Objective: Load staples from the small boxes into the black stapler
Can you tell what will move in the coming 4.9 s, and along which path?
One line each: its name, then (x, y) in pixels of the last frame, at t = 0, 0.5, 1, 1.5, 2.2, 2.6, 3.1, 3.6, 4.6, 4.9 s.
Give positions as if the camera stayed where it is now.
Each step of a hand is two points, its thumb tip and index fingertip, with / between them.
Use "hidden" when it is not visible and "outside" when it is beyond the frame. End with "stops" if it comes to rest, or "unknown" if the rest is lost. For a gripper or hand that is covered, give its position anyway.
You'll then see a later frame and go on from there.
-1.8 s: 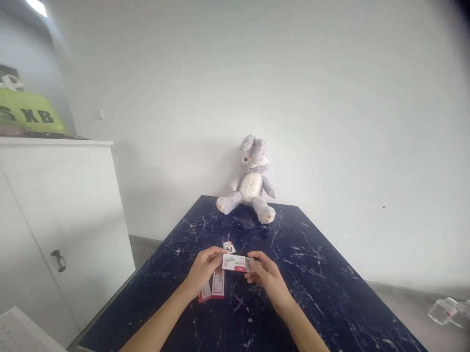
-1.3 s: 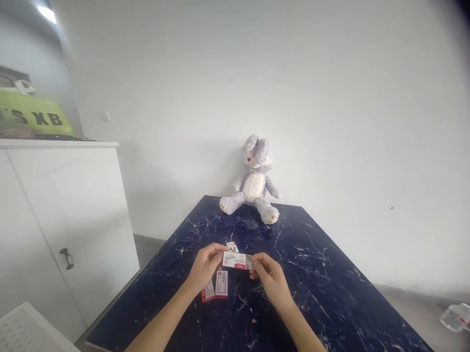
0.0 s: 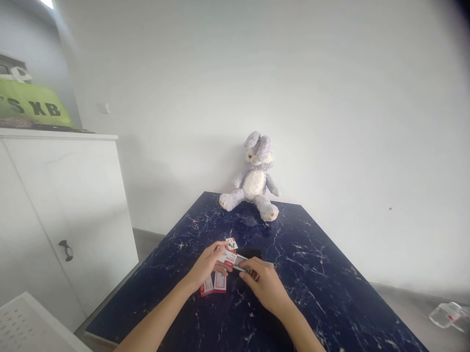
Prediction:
red and white staple box: (228, 259) (227, 260) (228, 263) (230, 268) (222, 252) (227, 256) (227, 261) (227, 261) (223, 255) (223, 255)
strip of staples: hidden hidden hidden hidden (243, 282) (243, 282) (243, 282) (243, 282) (233, 285) (229, 281)
left hand: (224, 245)/(229, 243) (228, 250)/(229, 242) (228, 252)/(232, 247) (232, 260)/(235, 256) (223, 245)/(225, 244) (228, 250)/(229, 249) (233, 259)/(236, 253) (233, 257)/(234, 254) (227, 252)/(229, 249) (227, 252)/(228, 248)
right hand: (244, 272)/(240, 270) (242, 281)/(239, 276) (240, 288)/(241, 282) (239, 275)/(245, 281) (263, 251)/(263, 258) (250, 256)/(248, 265) (251, 258)/(250, 274) (248, 258)/(245, 272) (243, 282)/(242, 284) (234, 285)/(233, 285)

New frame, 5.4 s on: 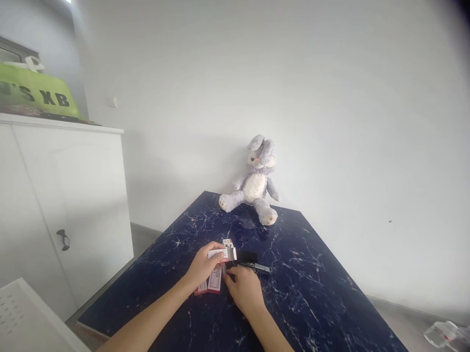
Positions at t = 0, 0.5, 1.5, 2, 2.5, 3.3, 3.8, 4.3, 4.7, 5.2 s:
red and white staple box: (219, 255) (218, 252) (211, 252) (216, 253) (218, 253) (229, 272) stops
strip of staples: hidden hidden hidden hidden hidden (268, 243) (258, 240) (266, 240) (267, 254) hidden
left hand: (223, 253)/(225, 251) (219, 249)/(221, 247) (219, 248)/(221, 249) (222, 249)/(223, 250) (225, 251)/(228, 248) (233, 257)/(238, 244) (243, 259)/(244, 248) (240, 261)/(244, 250) stops
right hand: (228, 274)/(226, 278) (221, 265)/(222, 266) (228, 256)/(225, 255) (235, 250)/(232, 250) (231, 251)/(225, 257) (269, 245)/(271, 240) (263, 238)/(260, 239) (267, 238)/(267, 239) (269, 254)/(268, 253) (269, 258)/(265, 254)

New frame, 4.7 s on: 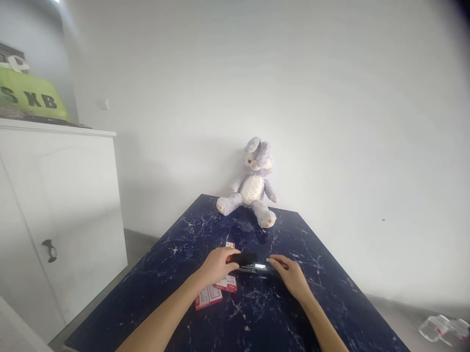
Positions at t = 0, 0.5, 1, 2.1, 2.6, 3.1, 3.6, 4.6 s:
red and white staple box: (202, 298) (202, 298) (202, 298) (222, 280) (220, 281) (239, 302) (237, 281) hidden
red and white staple box: (215, 294) (215, 294) (215, 294) (215, 294) (238, 341) (233, 340) (227, 339) (246, 279)
black stapler: (245, 262) (244, 262) (243, 261) (255, 273) stops
left hand: (239, 266)/(243, 254) (238, 266)/(242, 255) (239, 268)/(242, 261) (227, 307)/(239, 275) (223, 309)/(233, 270) (237, 328)/(254, 288) (242, 305)/(241, 252) (248, 299)/(246, 261)
right hand: (270, 260)/(268, 258) (270, 263)/(266, 260) (258, 282)/(259, 247) (260, 284)/(257, 288) outside/(229, 346) unknown

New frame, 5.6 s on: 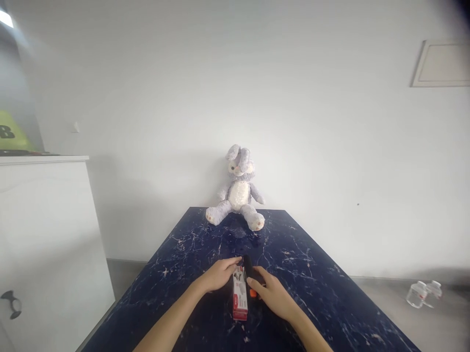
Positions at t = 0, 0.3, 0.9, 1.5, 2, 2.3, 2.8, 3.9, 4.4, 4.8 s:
red and white staple box: (240, 298) (241, 301) (241, 283) (294, 267) (315, 267) stops
black stapler: (249, 278) (249, 277) (250, 276) (300, 257) (324, 261) stops
small white printed box: (239, 275) (237, 272) (238, 265) (286, 253) (307, 254) stops
left hand: (237, 265)/(242, 257) (234, 333)/(238, 264) (243, 306)/(239, 262) (306, 290)/(292, 260) (292, 261)/(285, 244) (245, 248)/(246, 254) (231, 246)/(227, 261) (233, 251)/(231, 261) stops
right hand: (251, 278)/(247, 272) (251, 278)/(247, 272) (252, 278)/(249, 270) (305, 260)/(300, 259) (345, 261)/(337, 258) (270, 257)/(275, 269) (263, 247)/(269, 262) (252, 259)/(253, 269) stops

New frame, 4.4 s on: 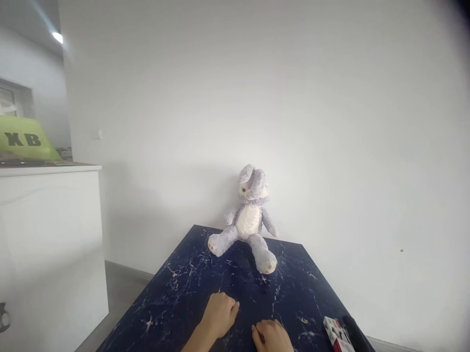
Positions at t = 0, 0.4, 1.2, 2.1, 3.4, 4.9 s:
red and white staple box: (342, 342) (342, 342) (342, 342) (342, 342) (342, 342) (316, 340)
black stapler: (357, 335) (357, 335) (357, 335) (357, 335) (357, 335) (322, 319)
small white printed box: (333, 327) (333, 327) (333, 327) (333, 327) (333, 327) (303, 320)
left hand: (238, 300)/(233, 314) (237, 303)/(232, 317) (236, 310)/(231, 325) (234, 333)/outside (238, 330)/(233, 350) (242, 338)/outside
right hand: (257, 322)/(258, 341) (258, 322)/(258, 339) (257, 324)/(260, 342) (262, 339)/outside (262, 344)/outside (307, 333)/(318, 311)

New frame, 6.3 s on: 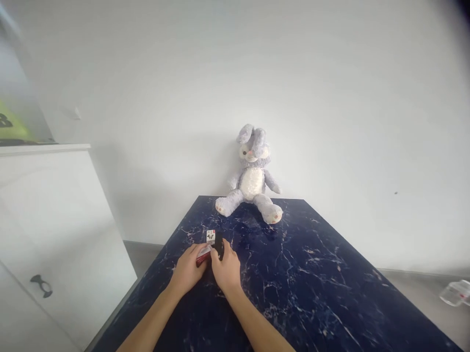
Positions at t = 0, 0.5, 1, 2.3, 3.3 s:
black stapler: (219, 245) (209, 253) stops
small white printed box: (211, 237) (205, 233) (201, 238) stops
left hand: (205, 258)/(211, 245) (199, 248)/(204, 243) (199, 268)/(202, 243) (200, 266)/(202, 251) (196, 259)/(197, 246)
right hand: (218, 250)/(221, 240) (220, 246)/(217, 241) (214, 222)/(208, 226) (220, 256)/(218, 265) (221, 248)/(216, 234)

